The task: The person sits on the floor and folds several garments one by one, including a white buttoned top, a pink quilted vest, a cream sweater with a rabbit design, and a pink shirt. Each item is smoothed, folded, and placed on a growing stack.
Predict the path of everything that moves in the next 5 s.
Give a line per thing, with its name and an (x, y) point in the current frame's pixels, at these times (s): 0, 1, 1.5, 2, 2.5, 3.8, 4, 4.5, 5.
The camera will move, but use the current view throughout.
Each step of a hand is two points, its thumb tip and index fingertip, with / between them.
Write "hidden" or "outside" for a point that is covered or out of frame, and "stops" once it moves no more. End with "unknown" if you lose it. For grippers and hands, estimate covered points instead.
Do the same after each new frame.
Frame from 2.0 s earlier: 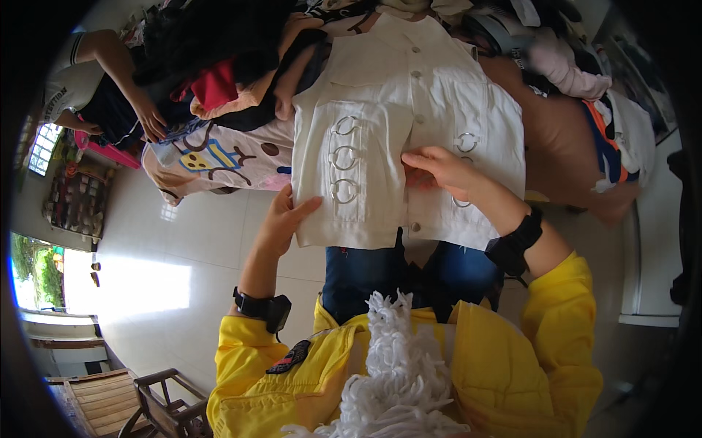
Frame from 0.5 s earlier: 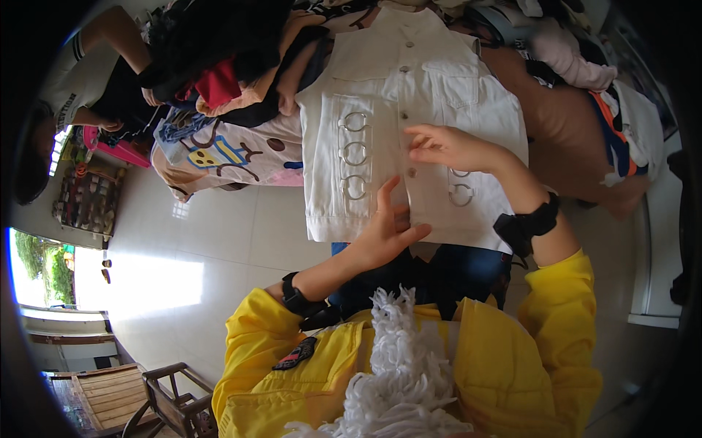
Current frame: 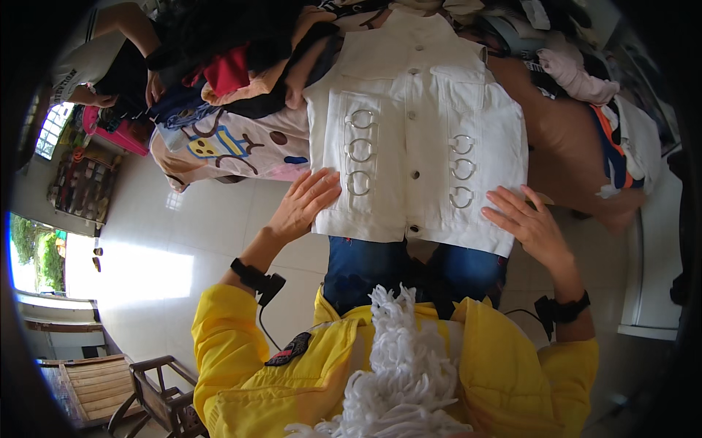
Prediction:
white buttoned vest: (415, 134) (424, 103) (416, 93) (419, 97) (380, 91) (484, 142) (483, 144) (480, 158) (482, 157)
left hand: (318, 203)/(342, 187) (323, 61)/(315, 56) (417, 128)/(416, 84) (372, 124)/(355, 101) (328, 136)/(326, 133) (472, 238)/(495, 224) (481, 258)/(502, 219) (422, 157)/(436, 164) (437, 171)/(442, 171)
right hand: (517, 217)/(488, 210) (515, 76)/(511, 73) (538, 164)/(546, 158) (521, 122)/(523, 113) (351, 148)/(342, 137) (547, 211)/(517, 186) (532, 200)/(509, 188) (511, 195)/(500, 192) (504, 187)/(510, 179)

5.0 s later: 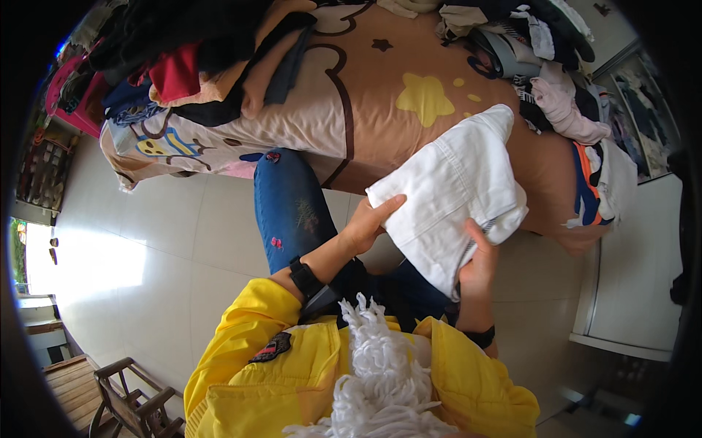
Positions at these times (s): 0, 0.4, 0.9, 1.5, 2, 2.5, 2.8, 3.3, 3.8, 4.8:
white buttoned vest: (455, 195) (610, 219) (609, 323) (626, 322) (683, 246) hidden hidden hidden hidden hidden
pink quilted vest: outside outside outside outside outside outside outside outside outside (370, 103)
left hand: (402, 198)/(407, 194) (415, 230)/(413, 229) (411, 233)/(410, 232) (375, 130)/(376, 112) (347, 77)/(343, 77) (338, 74)/(332, 80) (330, 67)/(323, 78) (333, 63)/(325, 75) (340, 65)/(330, 73) (309, 68)/(320, 68)
right hand: (471, 221)/(477, 209) (624, 267)/(619, 255) (627, 308)/(631, 323) (635, 306)/(632, 312) unknown

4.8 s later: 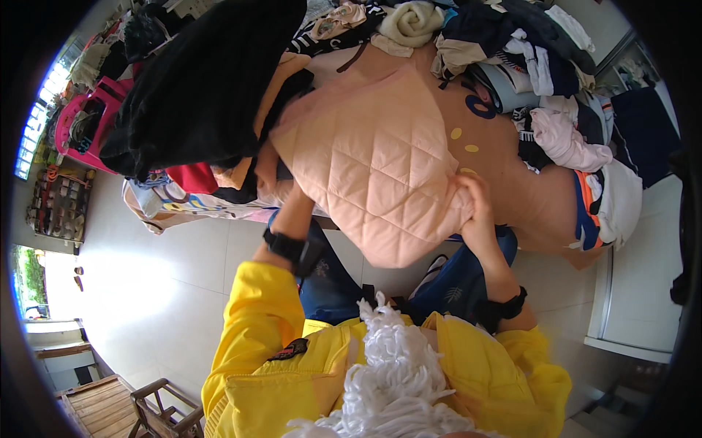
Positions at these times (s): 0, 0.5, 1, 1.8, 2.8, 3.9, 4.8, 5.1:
pink quilted vest: (373, 164) (391, 179) (373, 155) (433, 163) (426, 207) (428, 218) stops
left hand: (313, 130)/(324, 124) (335, 206)/(324, 178) (387, 215)/(404, 208) (341, 181)/(312, 154) (376, 283)/(384, 281) (378, 285)/(381, 282) (370, 287)/(374, 281) (368, 286)/(370, 282)
right hand: (458, 198)/(458, 179) (451, 188)/(443, 172) (391, 224)/(401, 212) (547, 176)/(558, 163) (523, 230)/(523, 236) (548, 245)/(555, 230) (547, 251)/(548, 233) (549, 265)/(554, 243)

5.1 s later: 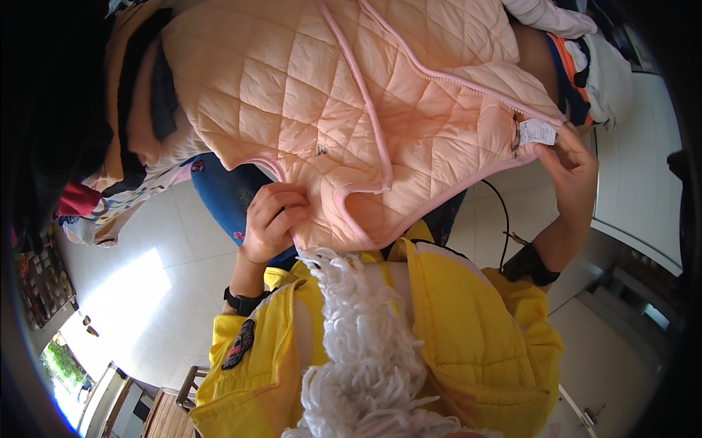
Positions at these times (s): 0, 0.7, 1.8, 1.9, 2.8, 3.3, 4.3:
pink quilted vest: (356, 109) (359, 122) (351, 88) (346, 75) (351, 92) (351, 76) (335, 41)
left hand: (306, 213)/(304, 209) (305, 214)/(301, 212) (314, 217)/(317, 209) (316, 218)/(320, 208) (314, 216)/(328, 201) (304, 197)/(315, 178) (341, 91)/(337, 48)
right hand: (537, 149)/(540, 120) (549, 178)/(563, 141) (521, 182)/(513, 165) (494, 149)/(489, 127) (513, 121)/(513, 99) (487, 121)/(479, 97) (457, 33)/(477, 6)

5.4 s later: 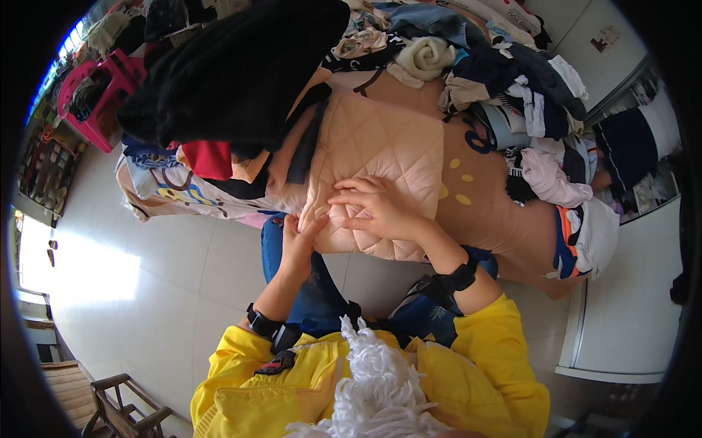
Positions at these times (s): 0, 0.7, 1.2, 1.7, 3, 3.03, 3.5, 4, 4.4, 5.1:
pink quilted vest: (378, 173) (464, 160) (440, 181) (503, 183) (634, 193) (634, 194) (633, 204) (646, 189) stops
left hand: (325, 220)/(316, 208) (426, 260)/(459, 252) (405, 240)/(411, 208) (381, 162)/(381, 161) (361, 152)/(363, 165) (360, 152)/(363, 165) (360, 152)/(361, 165) (360, 152)/(364, 163) (374, 156)/(370, 164) (400, 154)/(391, 156)
right hand: (345, 225)/(336, 199) (487, 206)/(489, 184) (431, 235)/(427, 223) (533, 200)/(525, 194) (636, 191)/(634, 181) (636, 190)/(634, 180) (633, 193)/(628, 182) (632, 181)/(630, 173) (497, 164)/(495, 148) (418, 105)/(424, 88)

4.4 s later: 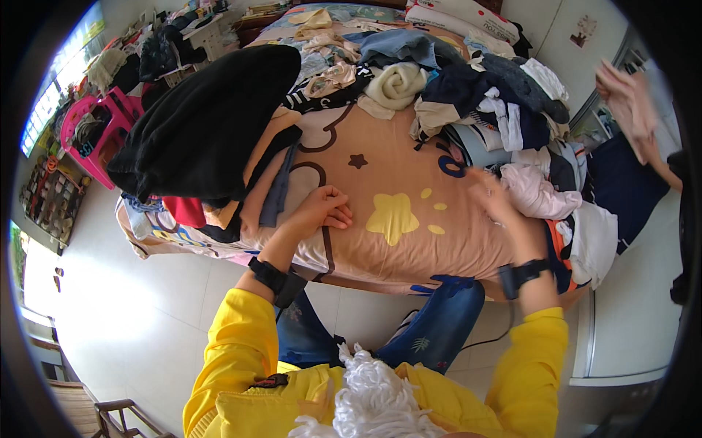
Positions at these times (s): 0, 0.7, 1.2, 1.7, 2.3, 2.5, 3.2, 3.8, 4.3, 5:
cream rabbit sweater: (397, 85) (397, 85) (395, 87) (366, 173) (359, 212) (347, 212) (361, 254) (471, 376) (459, 249) (437, 226)
left hand: (346, 194)/(343, 201) (370, 189)/(363, 192) (373, 194)/(365, 193) (327, 157)/(309, 149) (370, 248)/(357, 216) (348, 244)/(342, 216) (337, 290)/(345, 263) (324, 339)/(344, 324) (298, 155)/(302, 145) (396, 291)/(401, 276)
right hand: (475, 186)/(472, 169) (392, 135)/(397, 117) (391, 107)/(395, 111) (382, 246)/(377, 238) (393, 192)/(399, 181) (348, 250)/(341, 228) (417, 261)/(415, 241) (621, 344)/(641, 326) (627, 174)/(647, 175) (477, 302)/(500, 287)

